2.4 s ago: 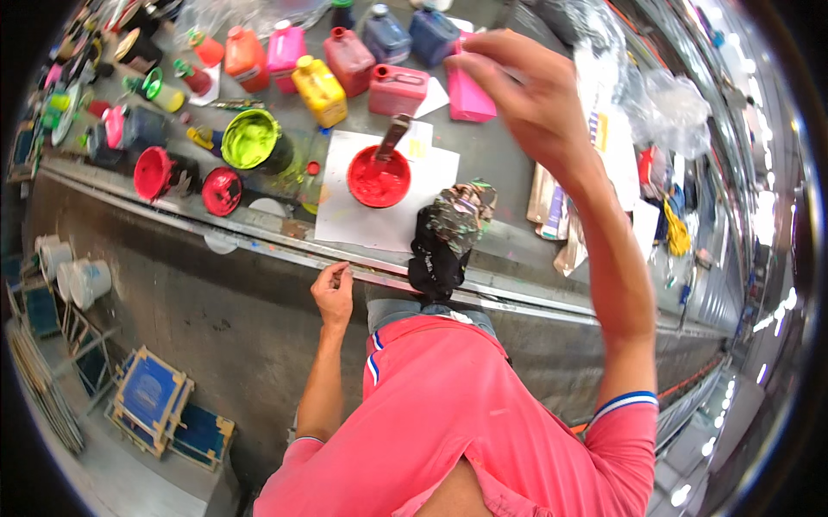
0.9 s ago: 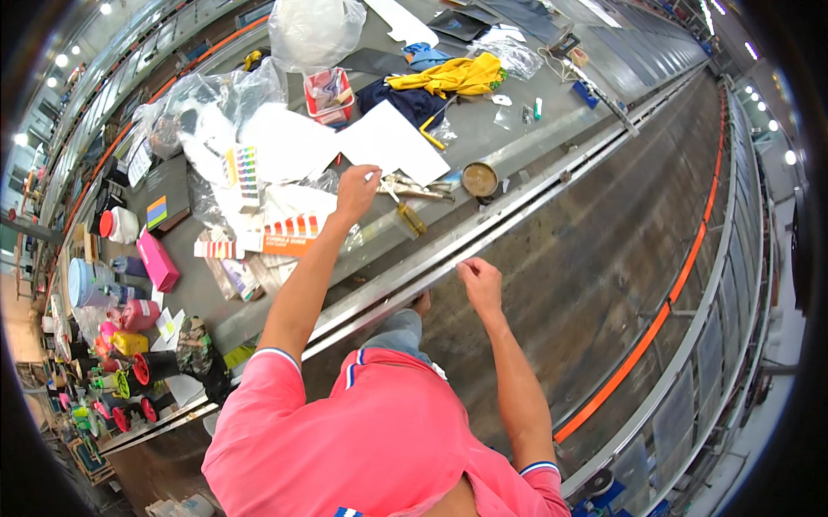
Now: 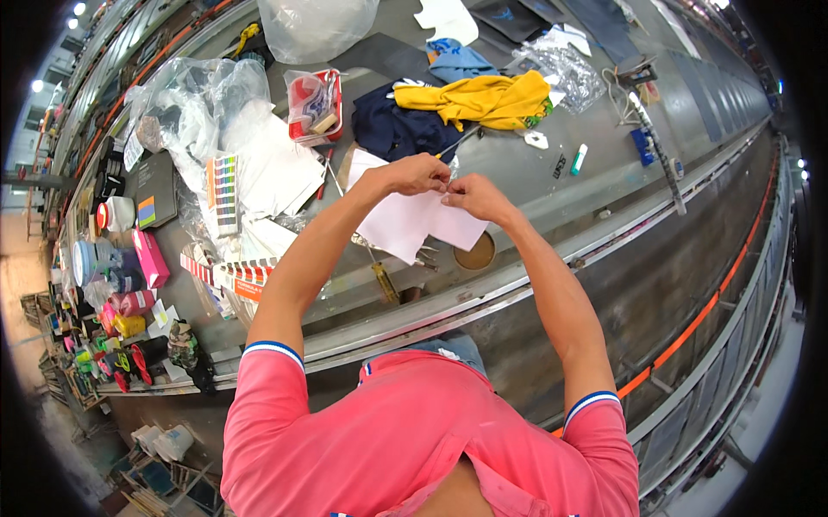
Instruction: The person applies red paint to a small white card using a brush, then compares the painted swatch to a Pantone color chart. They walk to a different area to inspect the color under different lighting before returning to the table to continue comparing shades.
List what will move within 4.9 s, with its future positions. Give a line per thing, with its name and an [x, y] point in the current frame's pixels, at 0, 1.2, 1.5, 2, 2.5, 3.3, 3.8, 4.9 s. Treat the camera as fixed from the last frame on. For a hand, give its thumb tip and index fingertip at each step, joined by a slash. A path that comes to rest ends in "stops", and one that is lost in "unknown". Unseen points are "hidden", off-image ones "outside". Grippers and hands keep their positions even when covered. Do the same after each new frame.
small white paper card: [457, 226] [544, 241] [438, 315] [296, 423] [228, 436] [186, 373] [190, 351] [173, 366]
large white paper sheet: [392, 211] [361, 232] stops
camouflage cloth: [184, 345] [184, 345] [184, 345] [184, 345] [184, 345] [188, 324] [152, 286] [152, 286]
black cloth with white print: [201, 375] [201, 375] [201, 375] [201, 375] [201, 375] [208, 361] [206, 334] [206, 334]
left hand: [443, 191]/[441, 185] [415, 171]/[416, 169] [428, 317]/[427, 315] [296, 419]/[297, 417] [238, 442]/[239, 440] [190, 374]/[192, 373] [197, 355]/[195, 352] [168, 346]/[151, 331]
right hand: [446, 202]/[453, 200] [559, 229]/[553, 221] [449, 294]/[442, 282] [299, 396]/[307, 397] [202, 365]/[208, 365] [205, 343]/[196, 320] [168, 306]/[171, 289] [112, 341]/[118, 342]

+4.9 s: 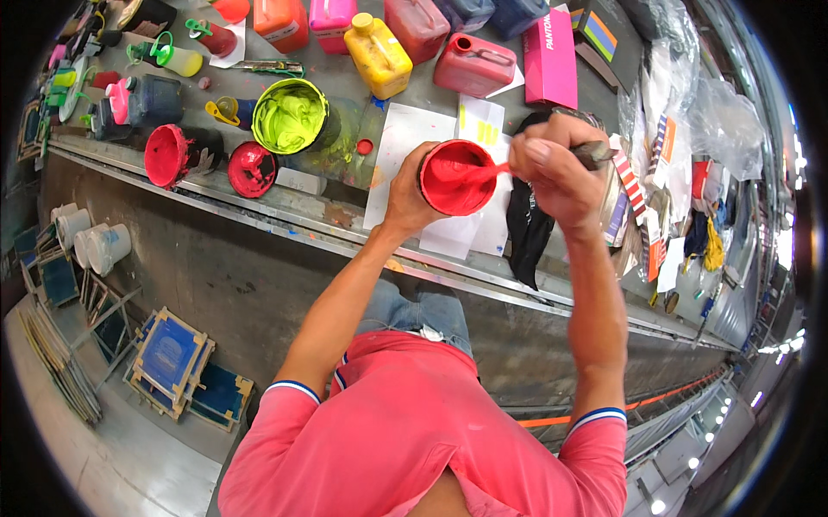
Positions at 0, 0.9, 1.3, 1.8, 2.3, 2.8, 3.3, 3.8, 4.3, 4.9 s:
black cup of red paint: [457, 178] [460, 182] [454, 185] [463, 192] [465, 185] [462, 186] [477, 182] [478, 177] [479, 163] [472, 170]
paint-covered metal spatula: [524, 164] [510, 150] [515, 143] [524, 151] [530, 148] [501, 160] [530, 182] [534, 153] [516, 155] [488, 122]
left hand: [467, 203]/[440, 145] [464, 204]/[443, 150] [456, 207]/[445, 151] [435, 221]/[439, 148] [469, 210]/[456, 154] [476, 213]/[465, 150] [476, 205]/[450, 155] [480, 201]/[447, 146] [465, 186]/[442, 139] [509, 145]/[492, 123]
right hand: [535, 147]/[551, 172] [511, 118]/[522, 147] [473, 122]/[480, 142] [568, 101]/[564, 129] [521, 138]/[539, 163] [457, 141]/[470, 152] [523, 146]/[517, 183] [571, 117]/[561, 154] [537, 103]/[530, 136] [539, 200]/[564, 159]

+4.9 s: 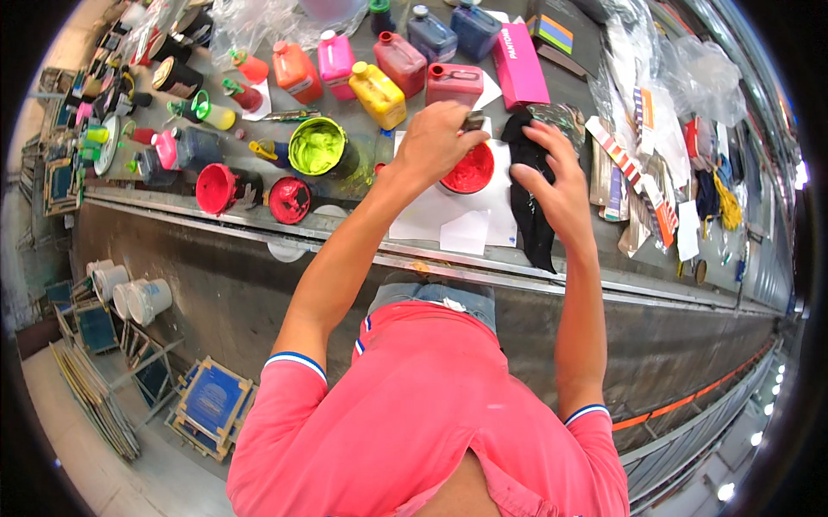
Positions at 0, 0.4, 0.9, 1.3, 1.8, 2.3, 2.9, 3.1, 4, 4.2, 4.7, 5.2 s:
paint-covered metal spatula: [471, 127] [418, 110] [409, 116] [413, 120] [418, 147] stops
left hand: [486, 137]/[470, 124] [386, 67]/[377, 82] [367, 69]/[363, 82] [388, 86]/[380, 93] [399, 227]/[399, 225] [471, 252]/[470, 223] [471, 266]/[465, 228] stops
right hand: [518, 170]/[531, 135] [513, 229]/[527, 218] [455, 206]/[476, 164] [517, 202]/[526, 198] [500, 255]/[499, 246] [500, 240]/[499, 224] [488, 237]/[481, 220] [489, 238]/[480, 221] [478, 247]/[475, 230] [479, 237]/[479, 223] [481, 238]/[481, 223] [503, 211]/[503, 200]

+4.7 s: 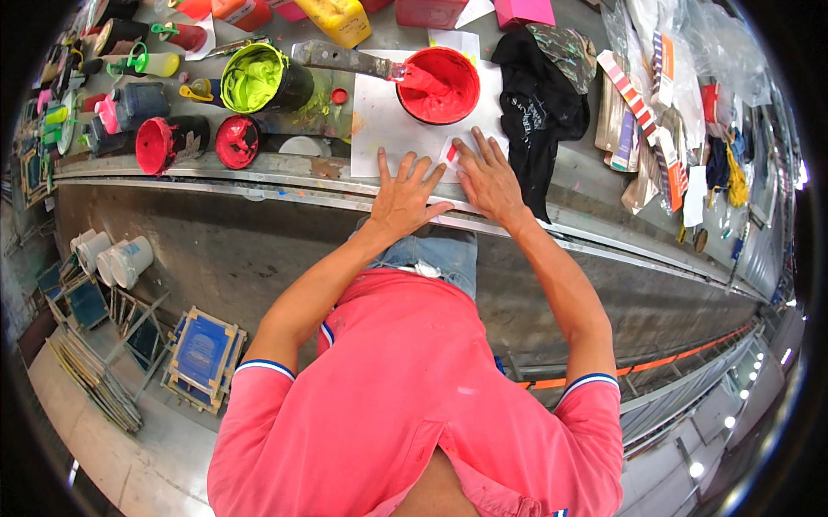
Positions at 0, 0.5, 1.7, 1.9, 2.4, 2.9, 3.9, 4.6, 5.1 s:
small white paper card: [453, 159] [453, 159] [453, 159] [453, 159] [453, 159] [453, 159] [478, 151] [143, 338] [103, 314]
black cloth with white print: [536, 115] [536, 115] [562, 122] [561, 117] [564, 110] [546, 115] [541, 110] hidden hidden
left hand: [450, 207]/[443, 167] [447, 206]/[441, 168] [522, 177]/[522, 168] [517, 173]/[526, 177] [524, 176]/[518, 177] [525, 168]/[526, 171] [322, 310]/[320, 303] [146, 351]/[148, 346] [103, 324]/[105, 323]
right hand: [463, 174]/[463, 157] [491, 145]/[492, 131] [550, 199]/[546, 159] [549, 196]/[535, 158] [566, 190]/[539, 163] [611, 187]/[576, 164] [486, 155]/[500, 147] [138, 337]/[142, 335] [101, 276]/[105, 273]

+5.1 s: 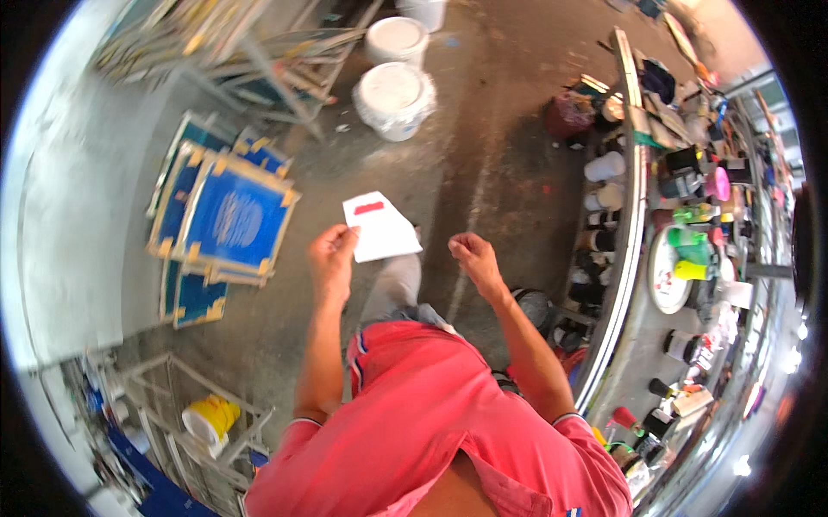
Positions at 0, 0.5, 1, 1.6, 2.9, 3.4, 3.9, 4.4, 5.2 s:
small white paper card: [379, 226] outside outside outside outside outside outside outside [227, 4]
black hair dryer: hidden hidden hidden hidden hidden hidden [214, 8] [214, 8] outside
left hand: [356, 230]/[356, 230] outside outside outside outside outside outside outside [230, 1]/[231, 1]
right hand: [453, 242]/[449, 244] [536, 190]/[522, 205] outside outside outside outside outside [202, 23]/[204, 26] outside

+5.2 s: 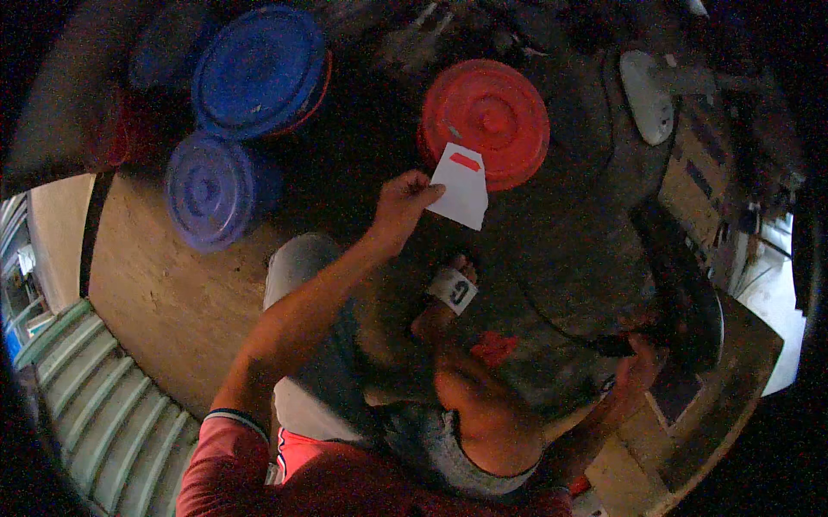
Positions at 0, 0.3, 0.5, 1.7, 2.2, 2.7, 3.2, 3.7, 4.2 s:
small white paper card: [459, 186] [468, 185] [472, 187] [455, 182] [453, 163] [451, 148] [487, 110] [462, 116] [454, 96]
black hair dryer: [679, 291] [629, 254] [624, 250] [605, 239] [609, 208] [629, 200] [655, 180] [663, 192] [642, 127]
left hand: [440, 190]/[436, 194] [449, 186]/[444, 187] [454, 185]/[449, 181] [429, 175]/[437, 172] [427, 149]/[437, 151] [430, 127]/[428, 122] [481, 89]/[482, 80] [442, 100]/[438, 88] [452, 74]/[449, 60]
right hand: [637, 342]/[647, 325] [596, 319]/[608, 298] [587, 322]/[599, 294] [568, 316]/[580, 273] [571, 288]/[582, 251] [594, 283]/[610, 240] [614, 286]/[632, 232] [629, 295]/[640, 258] [615, 227]/[634, 182]

